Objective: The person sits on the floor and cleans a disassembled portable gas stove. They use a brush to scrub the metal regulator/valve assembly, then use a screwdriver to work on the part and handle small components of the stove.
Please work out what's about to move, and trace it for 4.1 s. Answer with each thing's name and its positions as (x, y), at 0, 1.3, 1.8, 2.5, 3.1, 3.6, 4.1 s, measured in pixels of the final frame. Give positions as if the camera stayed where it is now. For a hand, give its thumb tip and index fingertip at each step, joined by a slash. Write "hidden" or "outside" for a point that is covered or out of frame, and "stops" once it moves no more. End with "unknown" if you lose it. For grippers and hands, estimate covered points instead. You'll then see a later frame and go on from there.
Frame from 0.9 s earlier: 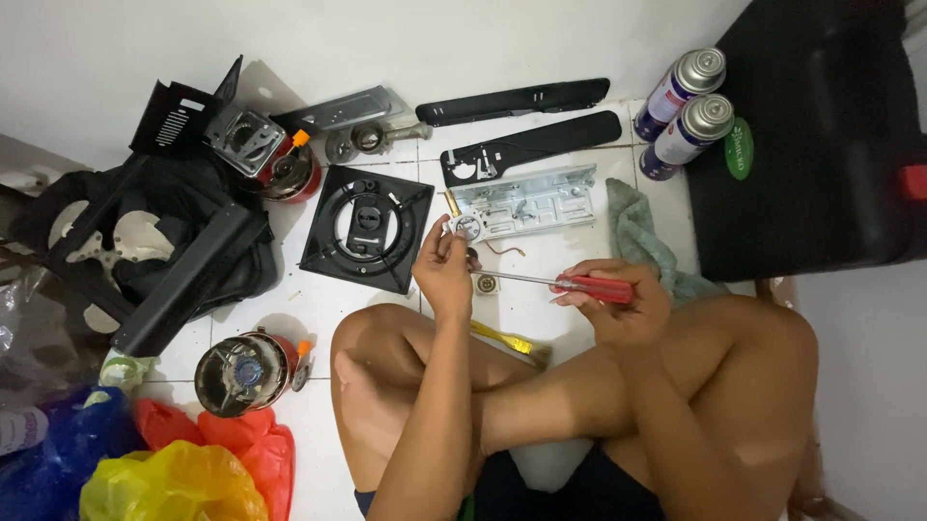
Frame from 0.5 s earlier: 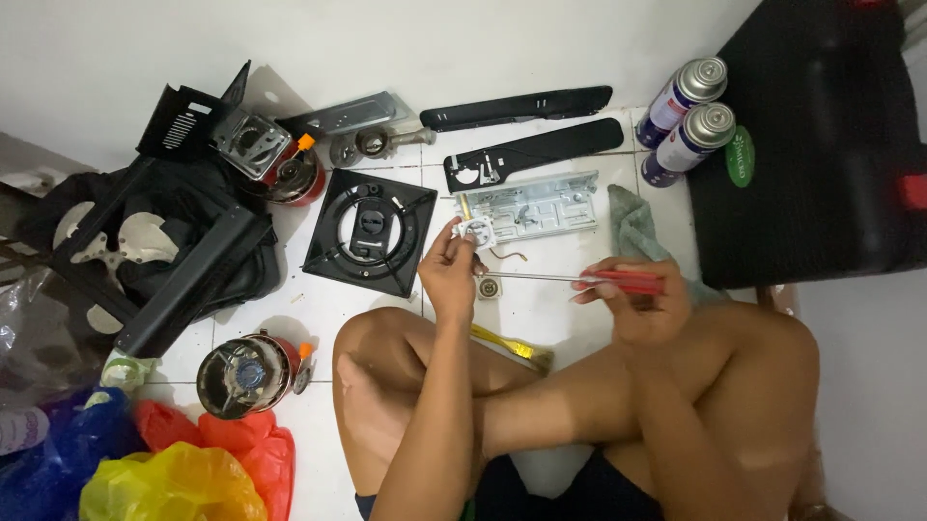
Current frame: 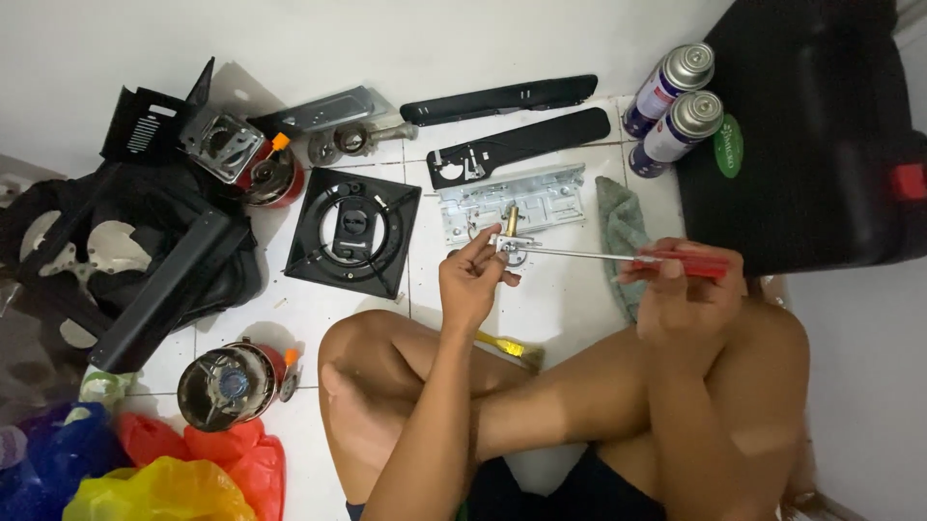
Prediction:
red-handled screwdriver: (640, 259) (636, 270) (629, 280) (613, 251) (585, 242) stops
metal regulator valve assembly with brass stem: (511, 247) (518, 253) (518, 252) (542, 303) stops
left hand: (501, 260)/(494, 229) (502, 268)/(503, 234) (505, 266)/(503, 231) (523, 301)/(538, 283) (524, 306)/(530, 295) (523, 303)/(531, 288) (522, 301)/(530, 286)
right hand: (671, 260)/(688, 253) (657, 278)/(682, 265) (641, 291)/(670, 275) (610, 239)/(629, 214) (597, 227)/(594, 208) (587, 233)/(592, 209) (586, 235)/(591, 210)

